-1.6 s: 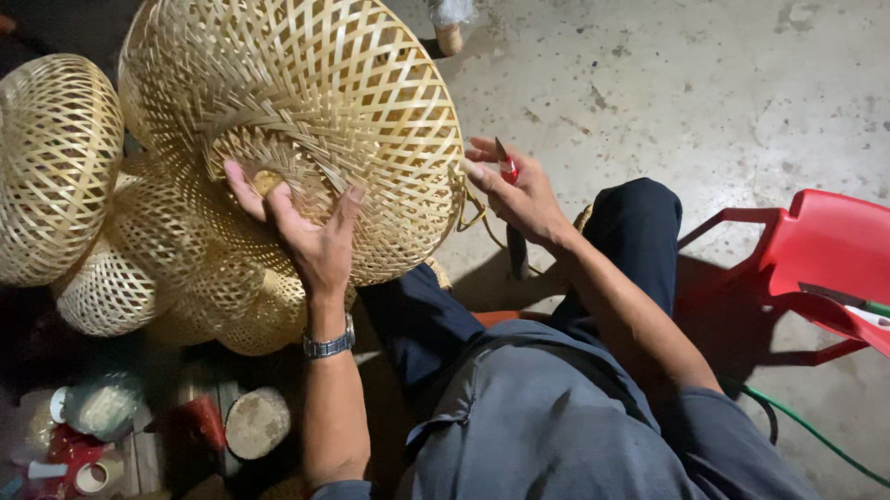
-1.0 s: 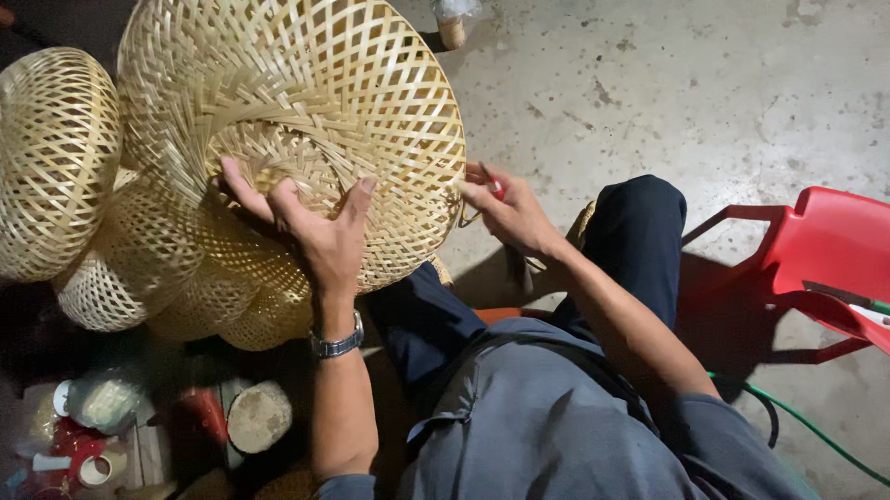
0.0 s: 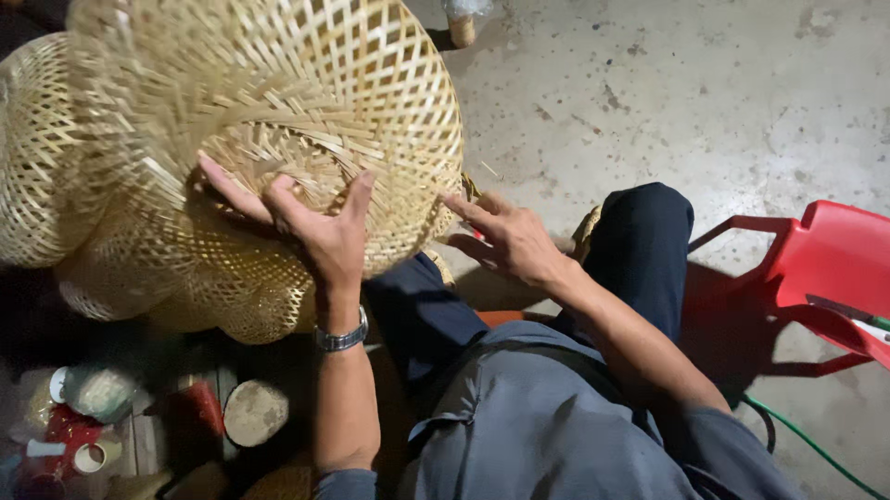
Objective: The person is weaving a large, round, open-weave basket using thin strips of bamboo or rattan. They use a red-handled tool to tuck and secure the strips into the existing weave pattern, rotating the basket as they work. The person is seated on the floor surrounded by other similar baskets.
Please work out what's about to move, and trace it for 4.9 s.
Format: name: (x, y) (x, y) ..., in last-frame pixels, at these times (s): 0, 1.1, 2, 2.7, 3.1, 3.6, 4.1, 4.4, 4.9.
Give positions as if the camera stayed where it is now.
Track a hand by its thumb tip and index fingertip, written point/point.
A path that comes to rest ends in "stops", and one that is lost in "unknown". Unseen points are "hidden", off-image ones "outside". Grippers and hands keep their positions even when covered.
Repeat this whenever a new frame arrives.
round woven bamboo basket: (267, 125) (305, 150) hidden hidden hidden outside outside outside outside
knife tool with red-wrapped handle: (481, 222) (535, 260) (531, 272) (491, 283) (464, 287) (458, 281) (463, 286) (469, 284) (481, 291)
left hand: (373, 180)/(292, 177) (422, 208)/(358, 188) unknown
right hand: (460, 243)/(449, 191) (518, 231)/(504, 231) (494, 240)/(489, 250) (457, 252)/(458, 261) (439, 280)/(446, 277) (443, 276)/(443, 271) (450, 282)/(453, 278) (456, 280)/(460, 278) (450, 291)/(459, 288)

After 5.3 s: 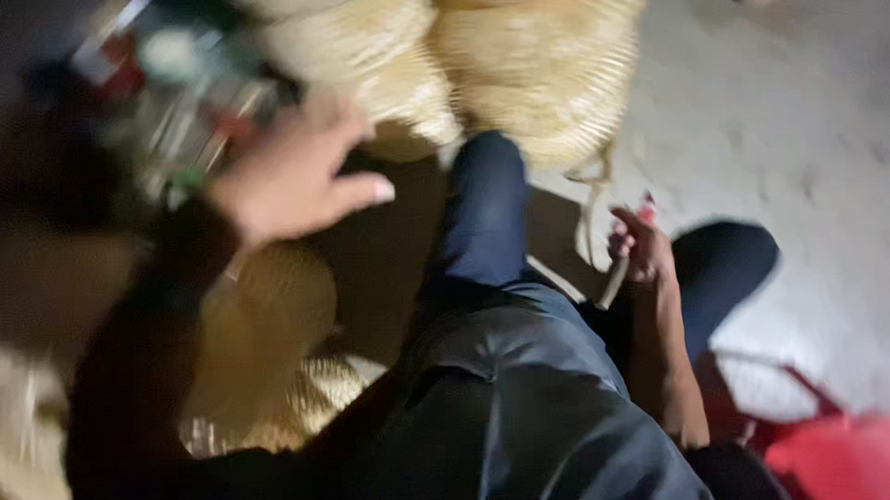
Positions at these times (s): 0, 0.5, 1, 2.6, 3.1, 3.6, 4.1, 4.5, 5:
round woven bamboo basket: hidden outside outside outside outside outside (476, 19) (640, 181) (618, 129)
knife tool with red-wrapped handle: (631, 250) (688, 229) (656, 280) (714, 244) (708, 250) (691, 217) (666, 241) (680, 257) (713, 241)
left hand: (380, 196)/(366, 143) (586, 270)/(587, 266) (556, 337)/(551, 337) outside outside outside (346, 66)/(386, 32) (526, 167)/(562, 136) (475, 142)/(530, 97)
right hand: (626, 208)/(615, 209) (694, 187)/(674, 176) (652, 241)/(637, 244) (684, 224)/(676, 230) (683, 240)/(675, 249) (664, 209)/(657, 232) (654, 222)/(645, 222) (699, 233)/(663, 233) (706, 213)/(702, 199)

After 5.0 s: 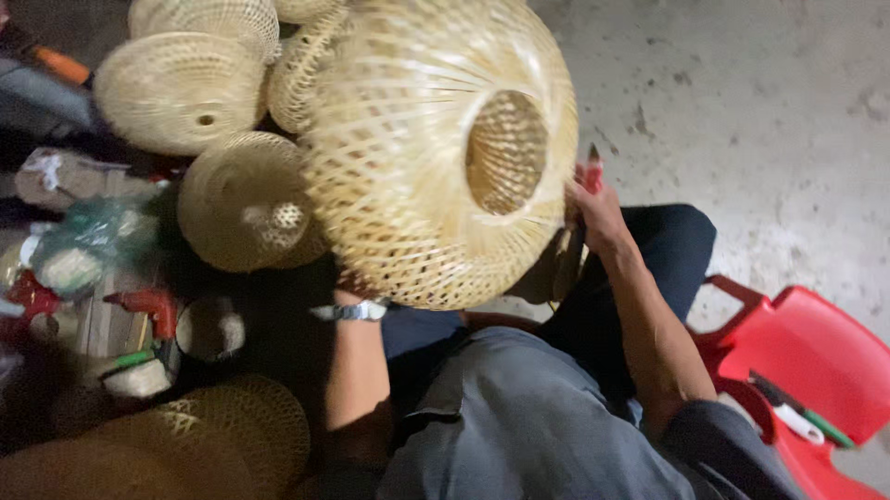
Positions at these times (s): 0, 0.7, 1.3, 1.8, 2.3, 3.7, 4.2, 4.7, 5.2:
round woven bamboo basket: (442, 150) (381, 170) (401, 152) (405, 78) (412, 91) (383, 103) (405, 103) (466, 77) (447, 74)
knife tool with red-wrapped handle: (587, 201) (545, 228) (550, 224) (600, 196) (615, 203) (555, 207) (609, 204) (607, 199) (570, 194)
left hand: (320, 212)/(365, 157) (244, 249)/(266, 211) (432, 147)/(432, 160) (464, 127)/(445, 118) (460, 123)/(430, 86) (472, 161)/(450, 120) (465, 155)/(445, 110) (464, 89)/(445, 57) (485, 94)/(458, 64)
right hand: (567, 182)/(561, 173) (532, 200)/(522, 204) (527, 217)/(523, 210) (557, 209)/(577, 152) (575, 188)/(586, 158) (523, 203)/(538, 174) (562, 196)/(584, 154) (560, 197)/(592, 147) (547, 195)/(560, 165)

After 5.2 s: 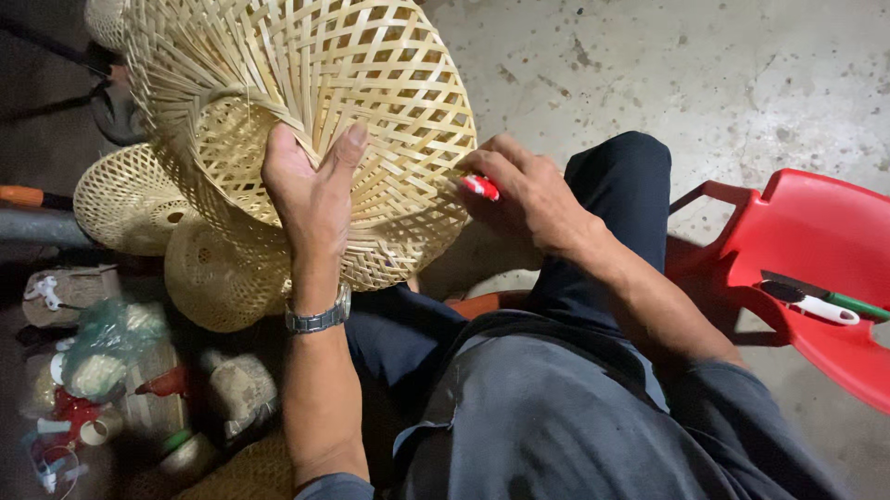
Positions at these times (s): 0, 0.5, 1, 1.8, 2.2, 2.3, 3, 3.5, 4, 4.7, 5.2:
round woven bamboo basket: (303, 128) (294, 138) (259, 146) (327, 166) (246, 148) (240, 149) (227, 146) (244, 144) (248, 141) (247, 146) (228, 148)
knife tool with red-wrapped handle: (487, 189) (519, 185) (494, 196) (526, 193) (494, 247) (493, 259) (510, 220) (491, 209) (515, 211) (471, 213) (506, 212)
left hand: (358, 129)/(329, 107) (353, 153)/(324, 131) (342, 159)/(305, 141) (362, 164)/(343, 132) (353, 153)/(312, 142) (345, 152)/(303, 144) (353, 149)/(311, 147) (333, 152)/(295, 136) (346, 150)/(309, 147) (338, 142)/(302, 138) (354, 142)/(313, 141)
right hand: (466, 197)/(465, 165) (483, 194)/(478, 154) (487, 201)/(467, 145) (481, 220)/(434, 200) (457, 266)/(417, 240) (461, 267)/(423, 220) (437, 222)/(405, 178) (446, 204)/(442, 140) (441, 207)/(418, 158) (448, 220)/(443, 157) (428, 210)/(405, 155)

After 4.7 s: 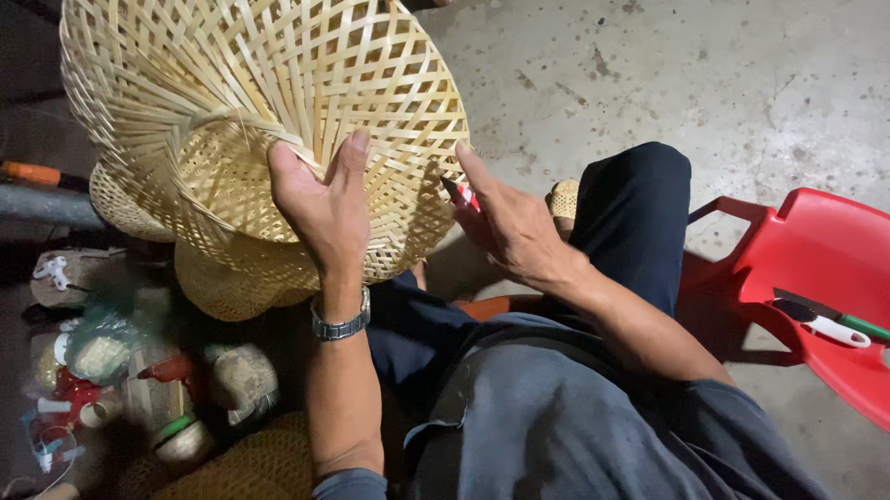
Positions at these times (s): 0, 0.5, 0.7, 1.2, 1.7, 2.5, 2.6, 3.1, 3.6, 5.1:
round woven bamboo basket: (267, 132) (249, 134) (268, 132) (277, 128) (308, 127) (314, 149) (313, 150) (314, 122) (283, 117) (276, 147)
knife tool with red-wrapped handle: (487, 211) (523, 211) (523, 213) (519, 196) (519, 206) (496, 199) (496, 200) (520, 180) (498, 176) (486, 194)
left hand: (359, 133)/(322, 127) (375, 133)/(333, 131) (376, 133)/(335, 134) (356, 151)/(320, 131) (315, 123)/(299, 130) (353, 139)/(330, 116) (354, 139)/(332, 113) (319, 136)/(299, 113) (338, 140)/(301, 126) (348, 149)/(323, 138)
right hand: (463, 217)/(463, 153) (443, 205)/(424, 149) (446, 212)/(418, 165) (478, 191)/(489, 130) (477, 192)/(472, 144) (478, 207)/(450, 165) (479, 211)/(451, 170) (473, 202)/(469, 145) (453, 188)/(458, 146) (450, 201)/(445, 163)

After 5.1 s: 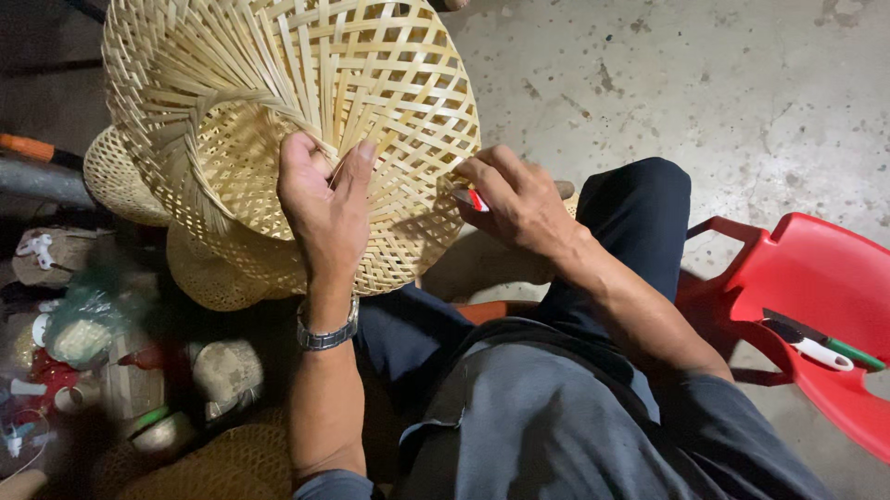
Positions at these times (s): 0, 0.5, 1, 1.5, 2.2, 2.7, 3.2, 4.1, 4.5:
round woven bamboo basket: (292, 136) (276, 139) (266, 137) (259, 138) (275, 143) (291, 140) (279, 139) (303, 122) (324, 129)
knife tool with red-wrapped handle: (498, 197) (498, 200) (497, 203) (511, 195) (558, 126) (517, 183) (490, 188) (520, 194) (523, 192)
left hand: (365, 144)/(339, 130) (364, 158)/(353, 144) (388, 172)/(354, 129) (395, 170)/(359, 136) (399, 187)/(366, 155) (394, 189)/(364, 154) (400, 196)/(369, 159) (371, 175)/(350, 146) (366, 137)/(335, 124)
right hand: (461, 202)/(459, 164) (457, 201)/(461, 168) (461, 201)/(464, 172) (457, 195)/(458, 118) (533, 98)/(533, 45) (495, 195)/(488, 156) (449, 196)/(451, 153) (473, 186)/(483, 121) (479, 186)/(481, 148)

